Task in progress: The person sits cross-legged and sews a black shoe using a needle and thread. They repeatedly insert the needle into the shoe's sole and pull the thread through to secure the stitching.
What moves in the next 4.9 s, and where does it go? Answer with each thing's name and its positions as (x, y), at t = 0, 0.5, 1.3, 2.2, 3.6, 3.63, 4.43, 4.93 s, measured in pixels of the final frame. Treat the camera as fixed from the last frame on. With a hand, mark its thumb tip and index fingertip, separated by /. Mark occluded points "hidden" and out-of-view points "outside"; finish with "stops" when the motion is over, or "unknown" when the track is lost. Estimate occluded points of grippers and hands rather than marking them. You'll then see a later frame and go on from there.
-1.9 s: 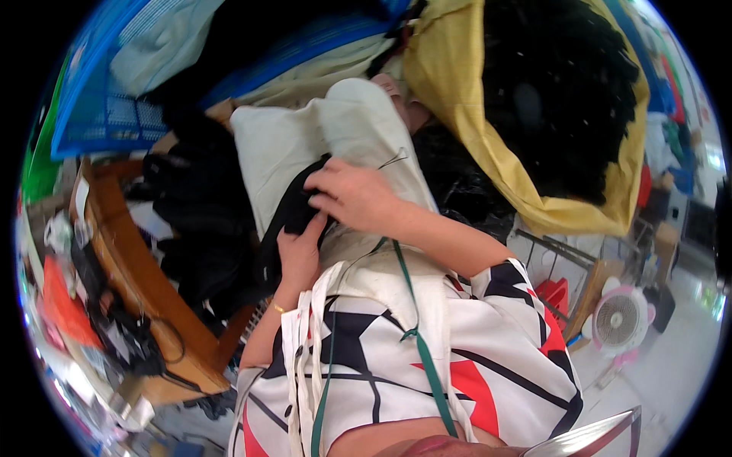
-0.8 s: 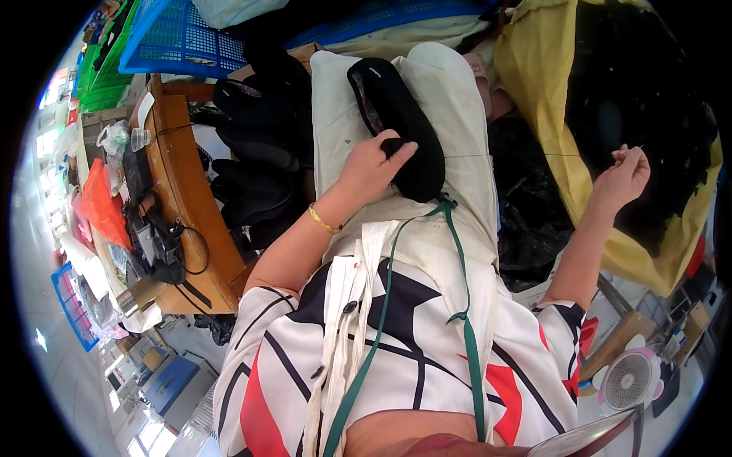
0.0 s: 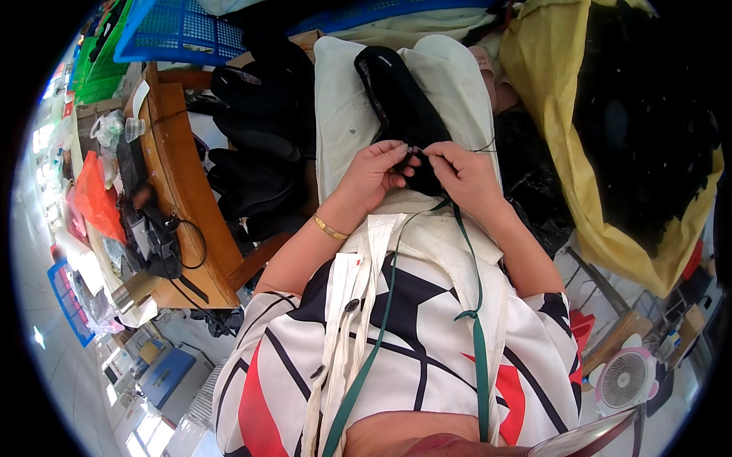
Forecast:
sewing needle with black thread: (420, 151) (418, 152) (433, 160) (435, 158) (397, 163) (396, 163) (665, 177) (401, 169)
left hand: (401, 147)/(410, 149) (402, 147)/(411, 149) (424, 161)/(423, 159) (425, 161)/(424, 157) (402, 170)/(402, 159) (401, 171)/(401, 159) (391, 184)/(392, 176) (388, 187)/(389, 178)
right hand: (436, 161)/(430, 152) (436, 163)/(428, 154) (436, 166)/(435, 168) (441, 166)/(438, 165) (406, 164)/(409, 158) (405, 163)/(408, 157) (681, 188)/(679, 188) (417, 176)/(410, 168)

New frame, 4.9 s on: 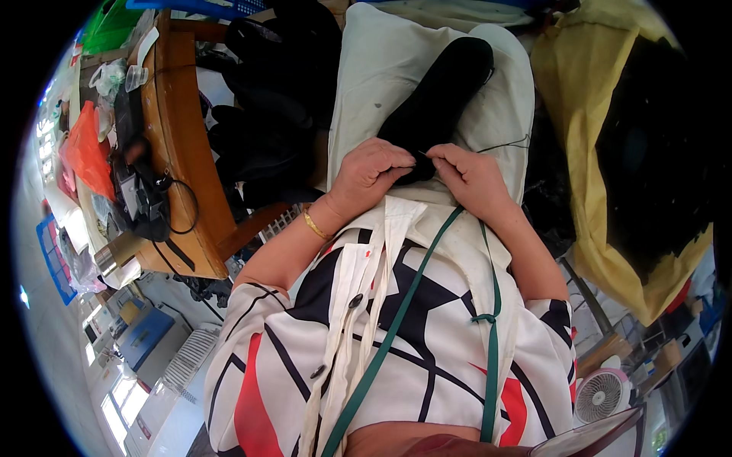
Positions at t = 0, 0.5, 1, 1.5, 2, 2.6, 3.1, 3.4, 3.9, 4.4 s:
sewing needle with black thread: (423, 153) (422, 155) (407, 144) (415, 126) (683, 122) (417, 146) (428, 145) (423, 159) stops
right hand: (440, 163)/(434, 154) (438, 164)/(432, 154) (422, 149)/(423, 137) (426, 115)/(425, 119) (694, 136)/(692, 129) (431, 148)/(429, 141) (446, 153)/(442, 146) (438, 168)/(432, 160) (440, 170)/(431, 160) (430, 171)/(428, 158)

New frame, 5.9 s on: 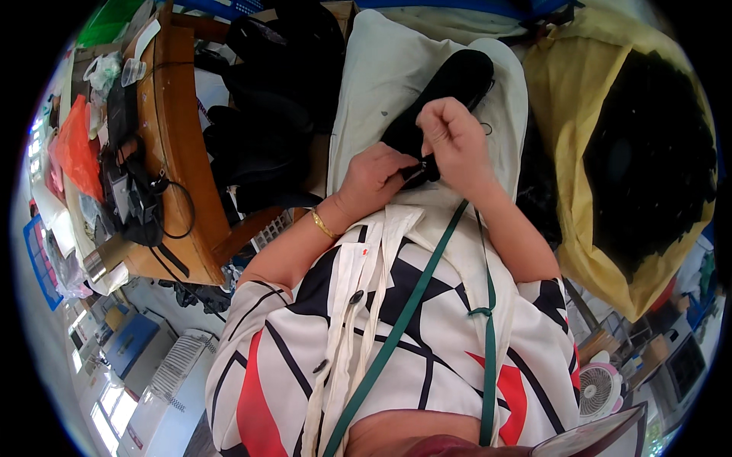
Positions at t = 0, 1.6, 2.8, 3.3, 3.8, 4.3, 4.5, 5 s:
black cloth shoe: (436, 96) (429, 117) (410, 122) (409, 123) (408, 124) stops
sewing needle with black thread: (419, 118) (455, 105) (483, 95) (406, 92) (429, 103) (412, 88) (421, 106) (471, 97)
left hand: (404, 173)/(413, 162) (400, 168)/(384, 147) (386, 80)/(370, 81) (392, 104)/(383, 95) (386, 93)/(383, 83) (387, 101)/(381, 84) (385, 102)/(382, 91) (399, 83)/(375, 85)
right hand: (424, 118)/(424, 125) (448, 120)/(457, 126) (486, 100)/(488, 93) (413, 96)/(411, 86) (434, 102)/(451, 101) (441, 63)/(433, 82) (447, 105)/(440, 124) (472, 98)/(472, 97)

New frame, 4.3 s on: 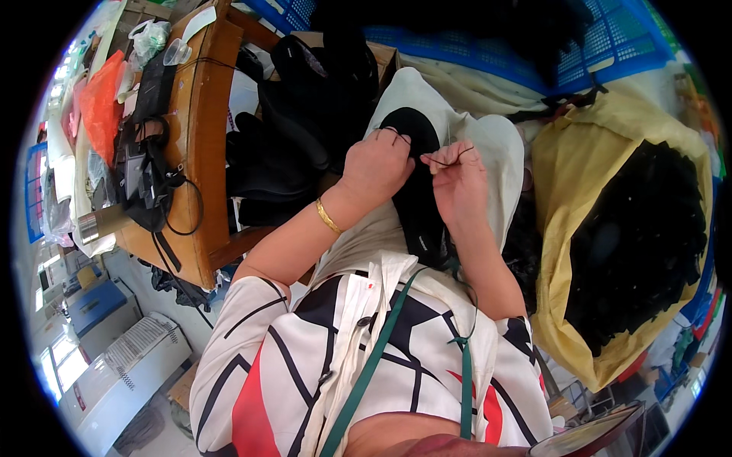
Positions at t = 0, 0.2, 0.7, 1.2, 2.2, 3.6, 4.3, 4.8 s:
sewing needle with black thread: (433, 160) (437, 180) (483, 185) (473, 186) (412, 157) (412, 156) (439, 136) (471, 93)
left hand: (407, 162)/(406, 145) (404, 162)/(404, 151) (422, 149)/(400, 145) (405, 134)/(395, 148) (403, 142)/(396, 149) (403, 142)/(401, 148) stops
right hand: (465, 143)/(453, 159) (460, 185)/(449, 200) (484, 186)/(484, 185) (473, 200)/(473, 199) (422, 172)/(420, 167) (419, 163)/(424, 156) (451, 145)/(452, 137) (474, 99)/(475, 101)

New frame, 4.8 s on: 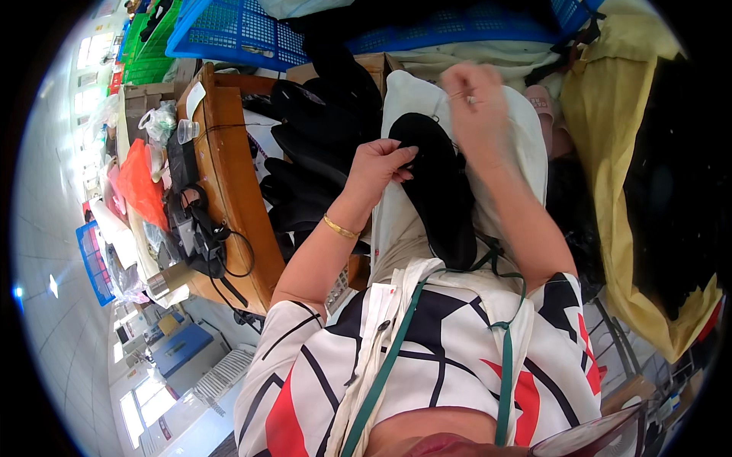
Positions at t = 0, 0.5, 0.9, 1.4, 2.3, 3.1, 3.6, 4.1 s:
black cloth shoe: (439, 192) (439, 192) (440, 192) (442, 194) (424, 243) (437, 231) (430, 231) (438, 228)
sewing needle with black thread: (446, 78) (638, 145) (562, 128) (460, 89) (452, 201) (534, 213) (449, 184) (621, 158)
left hand: (414, 149)/(410, 155) (417, 148)/(409, 159) (417, 147)/(410, 141) (423, 167)/(418, 143) (444, 191)/(446, 182) (455, 196)/(445, 201) (445, 184)/(442, 188) (437, 187)/(437, 194)
right hand: (451, 83)/(453, 84) (661, 137)/(658, 133) (578, 118)/(576, 102) (453, 103)/(449, 112) (456, 196)/(455, 213) (539, 204)/(536, 188) (460, 186)/(460, 182) (637, 158)/(636, 165)

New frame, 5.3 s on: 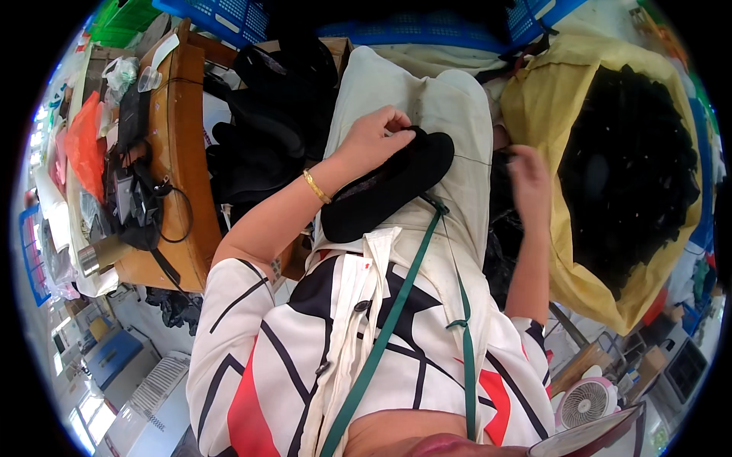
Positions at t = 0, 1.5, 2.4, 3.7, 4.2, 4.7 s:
sewing needle with black thread: (508, 154) (541, 112) (630, 137) hidden hidden hidden
small dark thread snips: (432, 202) (432, 202) (432, 202) (462, 201) (424, 149) (422, 149)
left hand: (408, 137)/(403, 128) (404, 147)/(400, 153) (415, 148)/(410, 149) (412, 135)/(413, 142) stops
right hand: (530, 165)/(534, 154) (555, 108)/(552, 112) (665, 153)/(660, 160) (455, 202)/(452, 192) (426, 156)/(441, 153) (425, 156)/(438, 154)

